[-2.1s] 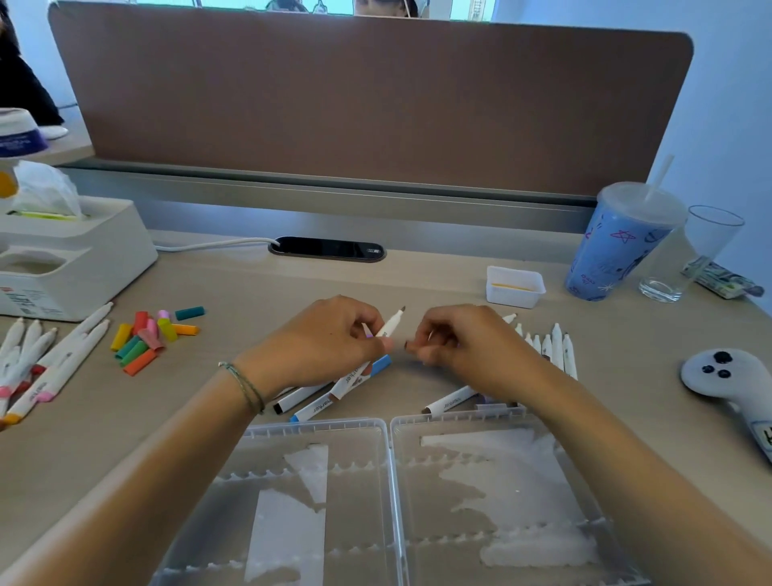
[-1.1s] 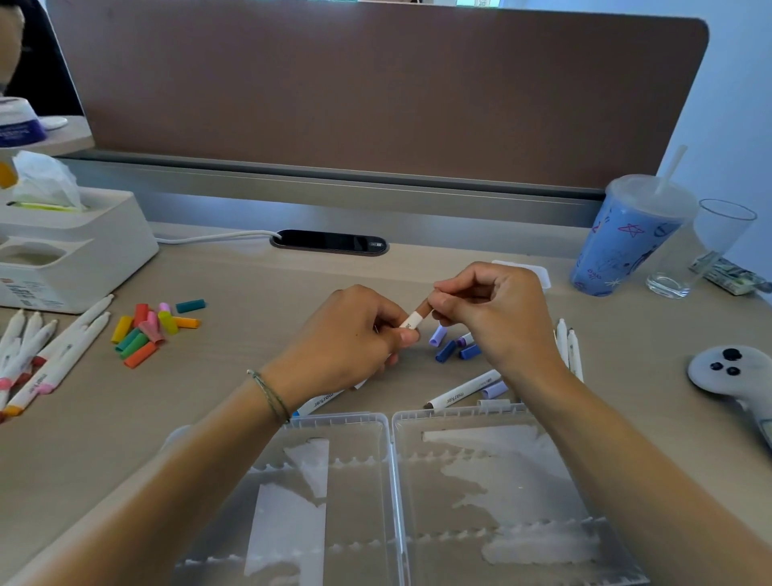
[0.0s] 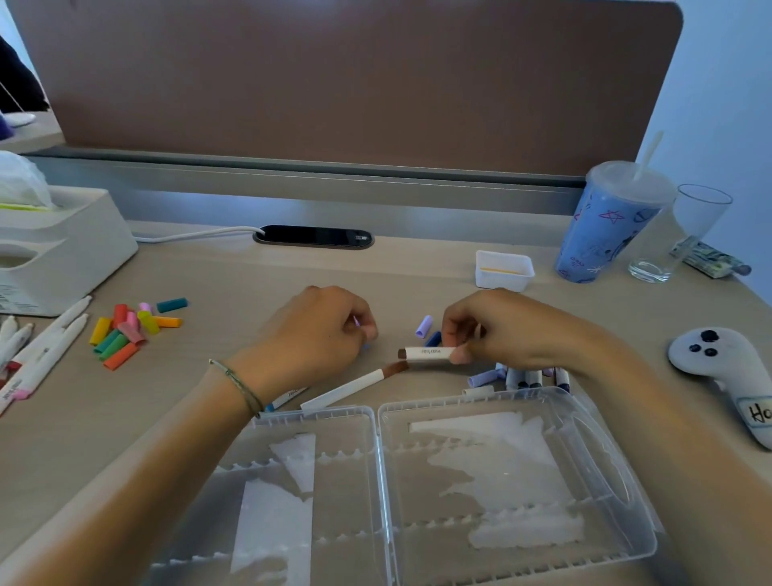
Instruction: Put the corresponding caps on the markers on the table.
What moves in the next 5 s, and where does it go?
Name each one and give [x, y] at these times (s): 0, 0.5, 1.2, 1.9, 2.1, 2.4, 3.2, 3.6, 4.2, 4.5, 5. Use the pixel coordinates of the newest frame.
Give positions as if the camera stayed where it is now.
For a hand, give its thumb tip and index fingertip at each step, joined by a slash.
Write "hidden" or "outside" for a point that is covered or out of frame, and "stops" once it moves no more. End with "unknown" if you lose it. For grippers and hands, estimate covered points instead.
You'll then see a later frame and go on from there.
white marker with dark brown tip: [444, 354] [438, 337] [425, 333] [426, 328] [424, 328] [420, 328] [401, 343] [381, 387] [371, 391] stops
dark brown cap: hidden [534, 351] [534, 347] [471, 284] [463, 287] [453, 290] [438, 313] [418, 374] stops
white marker with purple tip: hidden hidden [469, 322] [469, 322] [469, 322] [469, 322] [469, 322] [469, 321] [470, 330] [468, 330] [390, 329]
white marker with periwinkle tip: hidden [504, 346] [504, 346] [504, 346] [504, 346] [504, 346] [504, 346] [504, 346] [486, 349] [478, 346] [478, 346]
left hand: [369, 321]/[375, 334] [406, 351]/[405, 349] [414, 361]/[415, 339] [415, 353]/[418, 332] [415, 350]/[420, 330] [421, 340]/[423, 331] [399, 352]/[392, 348] [370, 385]/[367, 373] [378, 321]/[370, 333] [380, 321]/[377, 332] [405, 332]/[399, 317]
right hand: [453, 354]/[457, 354] [463, 295]/[462, 307] [529, 365]/[534, 345] [465, 304]/[474, 280] [457, 307]/[467, 282] [456, 280]/[465, 278] [462, 279]/[461, 289] [472, 304]/[466, 310] [473, 322]/[472, 309] [481, 320]/[480, 321] [411, 323]/[411, 324]

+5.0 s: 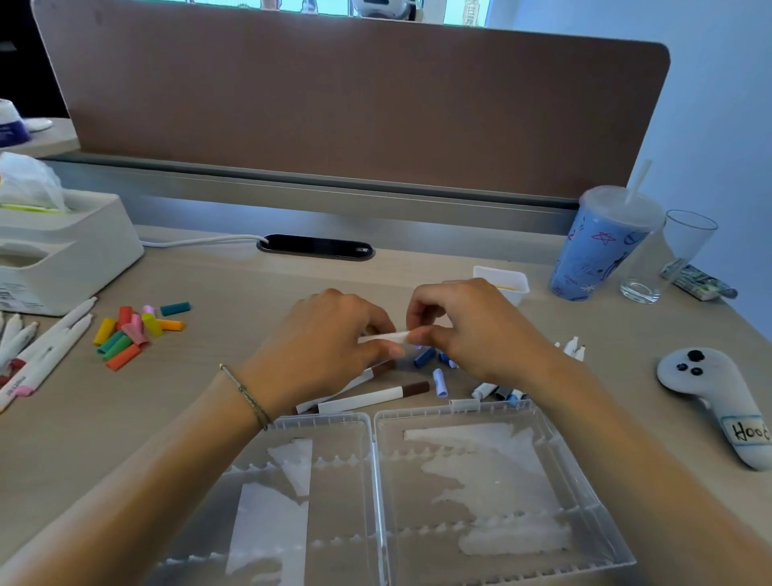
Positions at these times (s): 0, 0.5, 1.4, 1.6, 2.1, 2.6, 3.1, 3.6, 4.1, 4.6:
white marker with purple tip: [388, 338] [295, 314] [348, 322] [359, 326] [370, 324] [379, 338] [353, 379] [346, 395] stops
purple cap: hidden [351, 335] [425, 295] [422, 292] [407, 303] [415, 318] [392, 374] [395, 380] stops
white marker with periwinkle tip: [473, 358] [473, 358] [473, 358] [473, 358] [473, 358] [473, 358] [478, 358] [432, 351] [372, 323] [380, 324]
periwinkle cap: [440, 383] [440, 383] [440, 383] [440, 383] [440, 383] [440, 383] [440, 383] [440, 383] [440, 383] [447, 358]
left hand: [403, 342]/[398, 328] [286, 321]/[289, 315] [337, 333]/[340, 328] [352, 338]/[354, 333] [365, 335]/[370, 326] [376, 343]/[374, 338] [352, 375]/[352, 360] [405, 330]/[398, 322] [359, 330]/[356, 331] [367, 334]/[367, 332]
right hand: [409, 333]/[409, 334] [359, 327]/[358, 323] [436, 284]/[434, 283] [432, 279]/[430, 279] [416, 286]/[419, 290] [429, 299]/[428, 308] [488, 360]/[490, 353] [439, 346]/[439, 342] [445, 362]/[454, 363] [447, 345]/[434, 345]

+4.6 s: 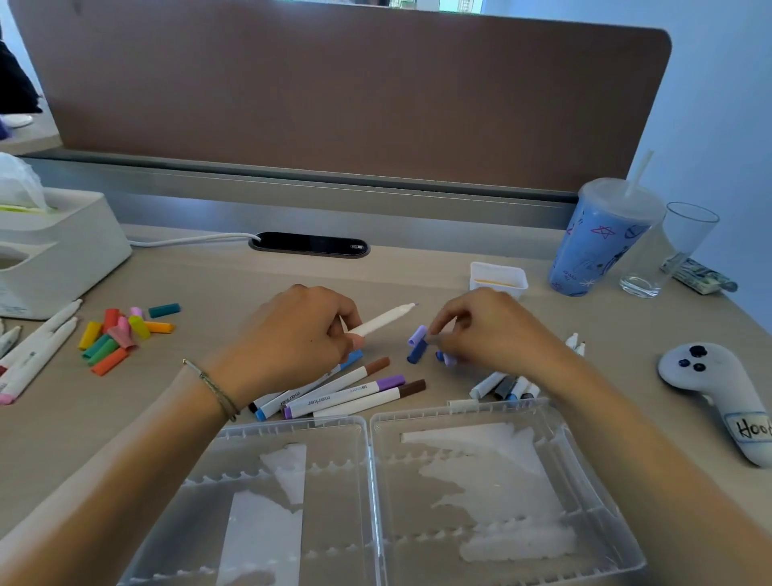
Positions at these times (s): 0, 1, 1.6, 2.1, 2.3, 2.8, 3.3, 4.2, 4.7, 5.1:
white marker with periwinkle tip: [375, 324] [389, 316] [361, 376] [352, 380] stops
periwinkle cap: [445, 358] [428, 295] [403, 368] stops
white marker with pale gray tip: [489, 384] [489, 384] [502, 373] [494, 363] [480, 335] [395, 355] [366, 337] [393, 343] [397, 337] [366, 380]
pale gray cap: [463, 404] [463, 404] [463, 404] [463, 404] [463, 404] [463, 404] [458, 385] [422, 315] [427, 315] [407, 374]
left hand: [362, 334]/[362, 332] [375, 321]/[380, 321] [350, 381]/[347, 365] [362, 332]/[362, 340] [384, 320]/[391, 327] [413, 352]/[415, 327] [384, 335]/[386, 310] [402, 344]/[414, 327] [398, 336]/[403, 331] [377, 383]/[380, 361]
right hand: [445, 344]/[431, 344] [439, 285]/[435, 287] [527, 348]/[530, 352] [493, 338]/[510, 352] [479, 307]/[484, 326] [419, 343]/[442, 369] [451, 372]/[466, 384] [428, 299]/[412, 309] [437, 294]/[417, 302] [527, 343]/[531, 356]

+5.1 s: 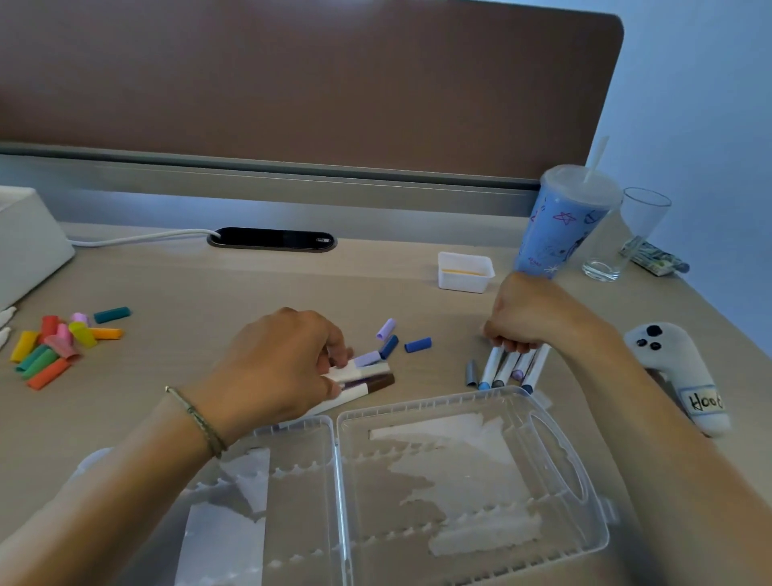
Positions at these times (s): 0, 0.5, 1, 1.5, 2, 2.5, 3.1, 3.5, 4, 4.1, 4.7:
white marker with pale gray tip: [334, 377] [326, 392] stops
white marker with blue tip: [492, 365] [501, 366] [486, 343] [381, 344] [344, 337] [360, 348] [360, 363] [371, 334] [348, 360] [340, 361] [264, 375]
blue cap: [417, 346] [417, 346] [417, 346] [417, 345] [417, 344] [398, 291] [380, 303] [421, 302] [399, 333] [391, 331] [319, 341]
left hand: [345, 379]/[347, 357] [347, 362]/[349, 353] [349, 341]/[357, 347] [398, 347]/[395, 326] [364, 321]/[360, 330] [379, 347]/[380, 349] [376, 353]/[383, 350] [326, 310]/[334, 319] [261, 364]/[260, 357] [247, 362]/[244, 354] [237, 359]/[229, 355]
right hand: [495, 331]/[500, 343] [488, 335]/[513, 335] [488, 322]/[489, 318] [378, 317]/[393, 325] [416, 343]/[421, 341] [405, 279]/[403, 281] [389, 292]/[396, 300] [418, 314]/[414, 304] [397, 341]/[394, 333] [387, 340]/[384, 333] [314, 348]/[309, 343]

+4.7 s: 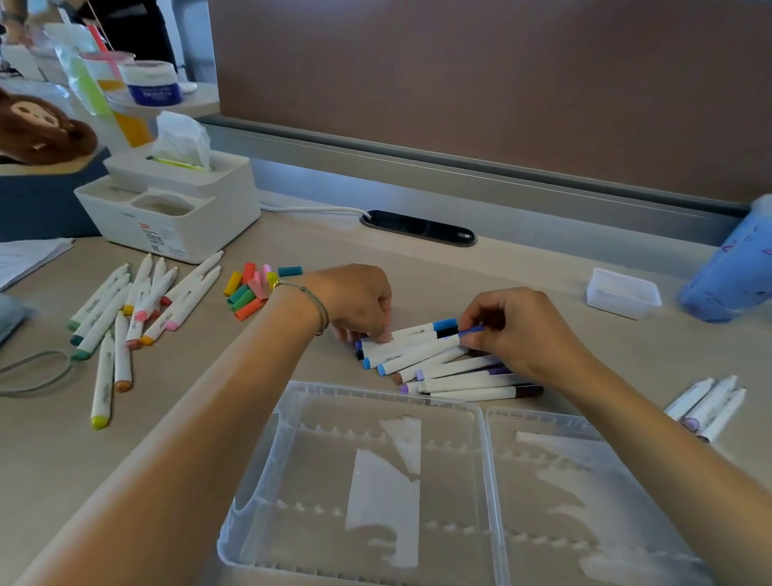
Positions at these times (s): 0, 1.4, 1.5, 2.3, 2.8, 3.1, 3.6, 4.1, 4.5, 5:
blue cap: [472, 332] [455, 317] [455, 317] hidden hidden hidden hidden hidden hidden hidden
white marker with gray tip: [689, 399] [689, 399] [718, 406] [571, 346] [530, 364] [521, 343] [512, 333] [477, 360] [478, 377] [469, 378]
gray cap: [609, 394] [609, 394] [609, 394] [609, 394] [581, 354] [572, 310] [551, 312] [517, 349] [524, 370] [524, 370]
white marker with lilac tip: [709, 404] [709, 404] [709, 404] [709, 404] [709, 404] [709, 404] [709, 404] [709, 404] [723, 414] [609, 355]
left hand: [390, 331]/[382, 326] [664, 371]/[657, 373] [696, 396]/[677, 384] [598, 339]/[586, 340] [561, 356]/[551, 358] [543, 344]/[539, 348] [529, 332]/[532, 339] [500, 370]/[493, 350] [504, 371]/[499, 351] [538, 334]/[538, 342]
right hand: [461, 338]/[459, 332] [749, 371]/[721, 371] outside/[742, 377] [627, 378]/[628, 378] [585, 338]/[577, 341] [582, 297]/[572, 303] [561, 296]/[566, 306] [684, 358]/[684, 377] [718, 381]/[746, 386] [614, 339]/[604, 304]

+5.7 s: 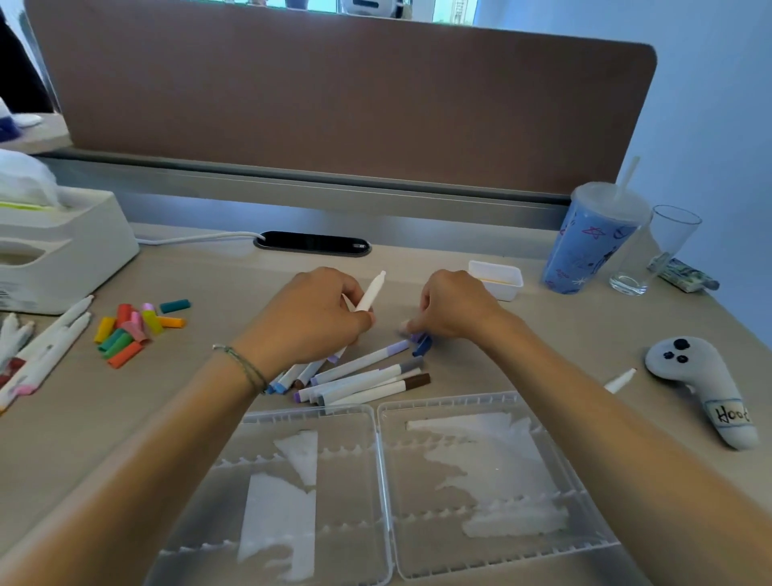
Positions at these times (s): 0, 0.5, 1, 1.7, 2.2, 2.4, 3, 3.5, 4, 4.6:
white marker with lilac tip: [358, 314] [364, 326] [385, 338] [390, 317] [375, 349] [377, 357] stops
lilac cap: [416, 336] [421, 337] [431, 310] [423, 293] [412, 331] [414, 351] stops
white marker with navy tip: [619, 382] [619, 382] [619, 382] [619, 382] [619, 382] [619, 382] [696, 409] [598, 354] [396, 333] [367, 328]
left hand: [377, 310]/[372, 309] [379, 329]/[376, 323] [403, 341]/[395, 343] [397, 314]/[399, 325] [388, 351]/[384, 343] [388, 355]/[387, 348] [392, 344]/[395, 354] [416, 328]/[423, 326] [387, 328]/[382, 325] [360, 336]/[368, 325]
right hand: [401, 328]/[424, 323] [417, 327]/[430, 326] [438, 301]/[435, 303] [434, 285]/[437, 288] [553, 323]/[559, 331] [598, 364]/[615, 366] [652, 407]/[633, 398] [555, 353]/[559, 345] [431, 306]/[422, 316] [429, 346]/[438, 344]

